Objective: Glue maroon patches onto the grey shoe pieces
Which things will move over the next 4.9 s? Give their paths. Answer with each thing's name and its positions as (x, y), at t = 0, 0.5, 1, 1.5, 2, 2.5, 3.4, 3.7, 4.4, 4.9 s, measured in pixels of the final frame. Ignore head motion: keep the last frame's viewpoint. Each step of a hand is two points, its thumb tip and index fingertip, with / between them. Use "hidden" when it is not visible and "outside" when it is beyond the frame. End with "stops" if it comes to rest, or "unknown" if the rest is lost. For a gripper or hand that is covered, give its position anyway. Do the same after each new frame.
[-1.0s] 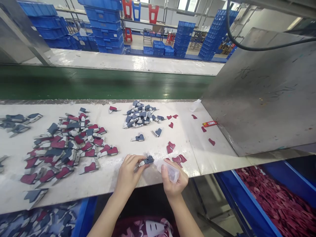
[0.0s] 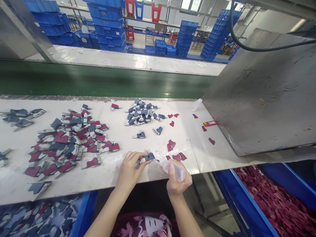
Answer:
translucent glue bottle: (174, 170) (171, 170) (168, 167) (165, 167) (177, 168) (153, 149) stops
grey shoe piece: (148, 157) (147, 157) (147, 157) (147, 158) (147, 158) (134, 153) (145, 165) (149, 167) (150, 172) (152, 176)
maroon patch: hidden hidden hidden hidden hidden (178, 164) (171, 168) (153, 172) (155, 174) (155, 181)
left hand: (148, 160)/(146, 157) (148, 161)/(146, 157) (147, 161)/(146, 157) (147, 161)/(146, 157) (148, 160)/(146, 157) (135, 157)/(131, 153) (144, 170)/(141, 163) (148, 173)/(147, 166) (151, 178)/(149, 170) (152, 182)/(152, 174)
right hand: (170, 165)/(169, 163) (165, 165)/(165, 162) (162, 163)/(162, 159) (161, 164)/(160, 160) (173, 164)/(172, 160) (148, 151)/(156, 142) (174, 167)/(172, 167) (157, 170)/(156, 171) (160, 176)/(157, 172) (160, 173)/(153, 169)

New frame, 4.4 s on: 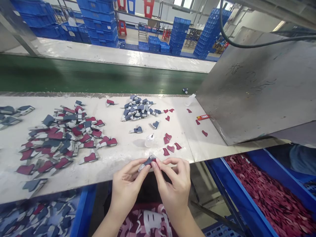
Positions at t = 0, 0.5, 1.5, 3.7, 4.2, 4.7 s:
grey shoe piece: (185, 91) (185, 91) (185, 91) (141, 89) (136, 88) (142, 121)
right hand: (158, 164)/(155, 161) (157, 162)/(151, 159) (153, 162)/(146, 160) (139, 90)/(142, 88) (130, 90)/(133, 87) (149, 118)/(138, 118)

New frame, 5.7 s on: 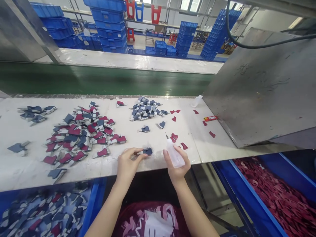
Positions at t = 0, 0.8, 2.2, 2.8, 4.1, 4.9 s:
translucent glue bottle: (174, 154) (168, 154) (172, 156) (165, 156) (172, 156) (173, 154)
right hand: (165, 152)/(172, 145) (161, 151)/(163, 147) (165, 154)/(166, 151) (159, 153)/(161, 151) (167, 152)/(166, 152) (169, 151)/(169, 150)

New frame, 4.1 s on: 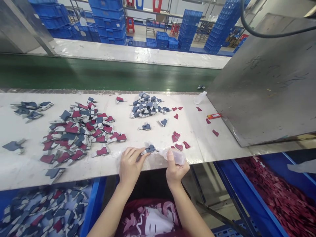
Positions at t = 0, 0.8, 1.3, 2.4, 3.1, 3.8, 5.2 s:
translucent glue bottle: (175, 156) (175, 154) (154, 135) stops
grey shoe piece: (150, 149) (149, 149) (133, 144) (147, 150) (154, 156) (157, 158) (152, 158)
maroon patch: (186, 145) (186, 145) (186, 145) (189, 163) (155, 161) (161, 160) (155, 160)
left hand: (148, 153)/(146, 150) (148, 153)/(146, 150) (132, 147)/(128, 144) (146, 153)/(140, 151) (152, 164)/(150, 160) (157, 163)/(155, 154) (151, 162)/(151, 154)
right hand: (169, 151)/(168, 151) (172, 151)/(170, 149) (149, 138)/(159, 134) (193, 167)/(188, 161) (160, 157)/(162, 156) (166, 155)/(162, 150) (159, 159)/(155, 151)

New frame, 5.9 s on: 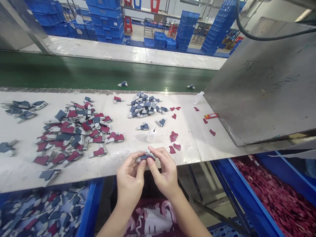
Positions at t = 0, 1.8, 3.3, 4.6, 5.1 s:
grey shoe piece: (145, 157) (188, 121) (185, 136) (150, 159) (133, 196)
maroon patch: (147, 161) (190, 123) (183, 139) (153, 160) (135, 193)
grey shoe piece: (123, 84) (138, 72) hidden (123, 117) (123, 117)
left hand: (146, 160)/(145, 154) (139, 80)/(138, 77) (146, 114)/(147, 101) (149, 163)/(147, 165) (133, 195)/(130, 206)
right hand: (151, 160)/(148, 148) (193, 119)/(191, 118) (180, 143)/(192, 129) (157, 159)/(155, 153) (135, 193)/(135, 196)

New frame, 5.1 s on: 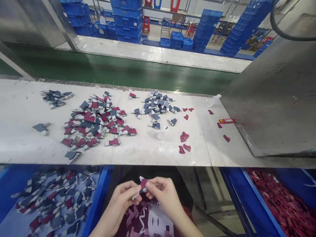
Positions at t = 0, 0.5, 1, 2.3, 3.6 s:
grey shoe piece: (142, 186) (143, 171) (142, 172) (143, 181) hidden
maroon patch: (144, 184) (143, 168) (143, 171) (144, 186) hidden
left hand: (143, 184)/(139, 194) (142, 170)/(142, 173) (142, 176)/(142, 175) (146, 190)/(145, 177) (131, 112)/(137, 106)
right hand: (145, 183)/(143, 186) (145, 167)/(143, 172) (146, 171)/(142, 173) (147, 181)/(143, 176) (155, 145)/(158, 132)

